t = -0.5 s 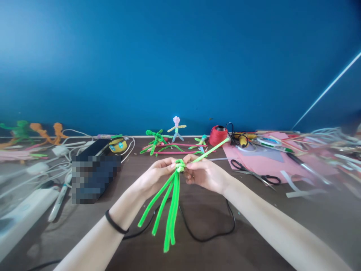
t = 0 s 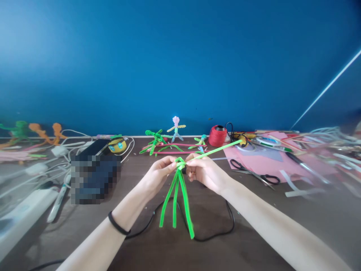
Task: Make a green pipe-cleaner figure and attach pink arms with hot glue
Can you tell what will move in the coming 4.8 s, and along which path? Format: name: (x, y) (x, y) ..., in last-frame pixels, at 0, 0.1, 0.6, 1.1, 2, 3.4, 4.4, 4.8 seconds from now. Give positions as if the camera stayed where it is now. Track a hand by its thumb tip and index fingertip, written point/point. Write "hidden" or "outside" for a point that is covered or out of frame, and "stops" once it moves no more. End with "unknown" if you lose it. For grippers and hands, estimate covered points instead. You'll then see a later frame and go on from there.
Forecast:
right hand: (187, 164)/(189, 164) (188, 163)/(190, 164) (186, 164)/(184, 162) (184, 165)/(185, 165) (181, 167)/(183, 166) (182, 165)/(183, 166) (184, 165)/(184, 164) (196, 179)/(202, 174)

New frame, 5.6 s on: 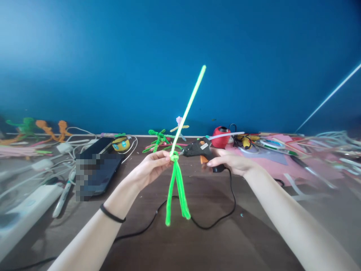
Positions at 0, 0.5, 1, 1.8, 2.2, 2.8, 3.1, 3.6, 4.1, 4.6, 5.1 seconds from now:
green pipe-cleaner figure: (175, 166) (179, 171) (181, 173) (181, 173) (182, 173) (182, 173) (181, 172) (180, 169) (182, 171) (184, 175) (187, 177)
black hot glue gun: (202, 151) (207, 155) (206, 155) (206, 154) (206, 154) (206, 154) (206, 154) (208, 153) (201, 168) (204, 175) (204, 175)
left hand: (172, 160)/(170, 159) (177, 163)/(174, 163) (178, 165)/(176, 165) (178, 165)/(176, 165) (178, 165)/(176, 165) (178, 165)/(176, 165) (178, 164)/(176, 164) (176, 162)/(174, 161) (177, 164)/(175, 163) (182, 167)/(179, 168) (186, 167)/(184, 171)
right hand: (209, 165)/(199, 157) (207, 170)/(204, 170) (202, 167)/(206, 170) (203, 168)/(207, 168) (204, 168)/(209, 169) (203, 167)/(206, 167) (201, 166)/(205, 167) (199, 159)/(204, 165) (196, 166)/(208, 175) (195, 160)/(197, 159) (192, 164)/(195, 166)

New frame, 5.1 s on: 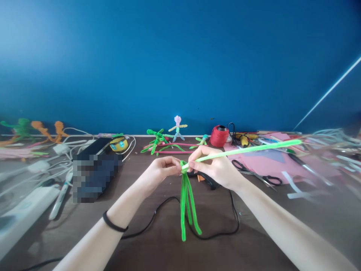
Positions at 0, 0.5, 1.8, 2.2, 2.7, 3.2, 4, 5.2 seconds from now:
left hand: (184, 167)/(182, 171) (181, 164)/(183, 168) (179, 161)/(178, 166) (181, 162)/(182, 168) (181, 163)/(181, 169) (182, 163)/(182, 169) (183, 163)/(183, 168) (184, 165)/(181, 170)

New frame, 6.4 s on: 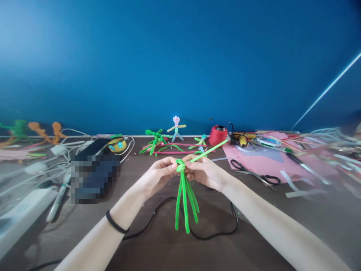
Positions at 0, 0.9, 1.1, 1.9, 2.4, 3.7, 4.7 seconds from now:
green pipe-cleaner figure: (182, 176) (183, 175) (182, 175) (181, 175) (181, 175) (167, 162) (171, 166)
black hot glue gun: (199, 176) (199, 176) (199, 176) (199, 176) (199, 176) (197, 171) (199, 153)
left hand: (178, 166)/(176, 167) (180, 164)/(181, 167) (179, 165)/(180, 168) (178, 165)/(178, 168) (179, 163)/(177, 166) (162, 156)/(158, 156) (167, 159)/(164, 159)
right hand: (185, 165)/(184, 164) (183, 165)/(183, 165) (184, 165)/(182, 164) (184, 167)/(184, 165) (185, 167)/(186, 164) (200, 179)/(203, 174) (198, 167)/(195, 168)

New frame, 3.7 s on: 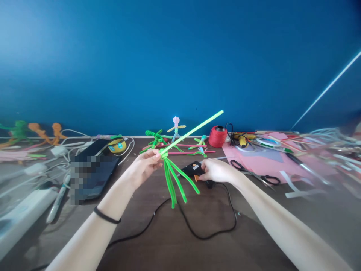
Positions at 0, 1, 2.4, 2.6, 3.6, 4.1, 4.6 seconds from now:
green pipe-cleaner figure: (167, 163) (171, 166) (173, 167) (173, 167) (173, 167) stops
black hot glue gun: (197, 171) (200, 153) stops
left hand: (162, 156)/(158, 156) (168, 159)/(164, 159) (170, 161)/(166, 162) (170, 160)/(166, 162) (170, 160)/(166, 162) (169, 160)/(166, 162) (167, 158)/(164, 159)
right hand: (201, 179)/(203, 174) (198, 167)/(196, 168) (194, 165)/(198, 165) (194, 165)/(198, 165) (195, 166)/(200, 165) (195, 166)/(200, 167) (192, 158)/(191, 161)

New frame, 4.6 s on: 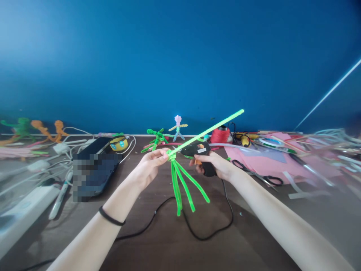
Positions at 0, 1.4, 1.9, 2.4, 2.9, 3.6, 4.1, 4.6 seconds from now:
green pipe-cleaner figure: (174, 163) (182, 172) (181, 172) (183, 175) (184, 178) (182, 176) (181, 177) (182, 179)
black hot glue gun: (200, 151) (198, 175) stops
left hand: (170, 156)/(166, 158) (179, 163)/(174, 166) (179, 163)/(174, 164) (179, 167)/(177, 165) (182, 170)/(181, 169) (179, 166)/(180, 166) (179, 165)/(178, 169) (180, 166)/(185, 164)
right hand: (194, 157)/(193, 160) (190, 161)/(193, 160) (191, 162)/(195, 163) (191, 165)/(192, 166) (192, 168)/(189, 167) (188, 166)/(186, 168) stops

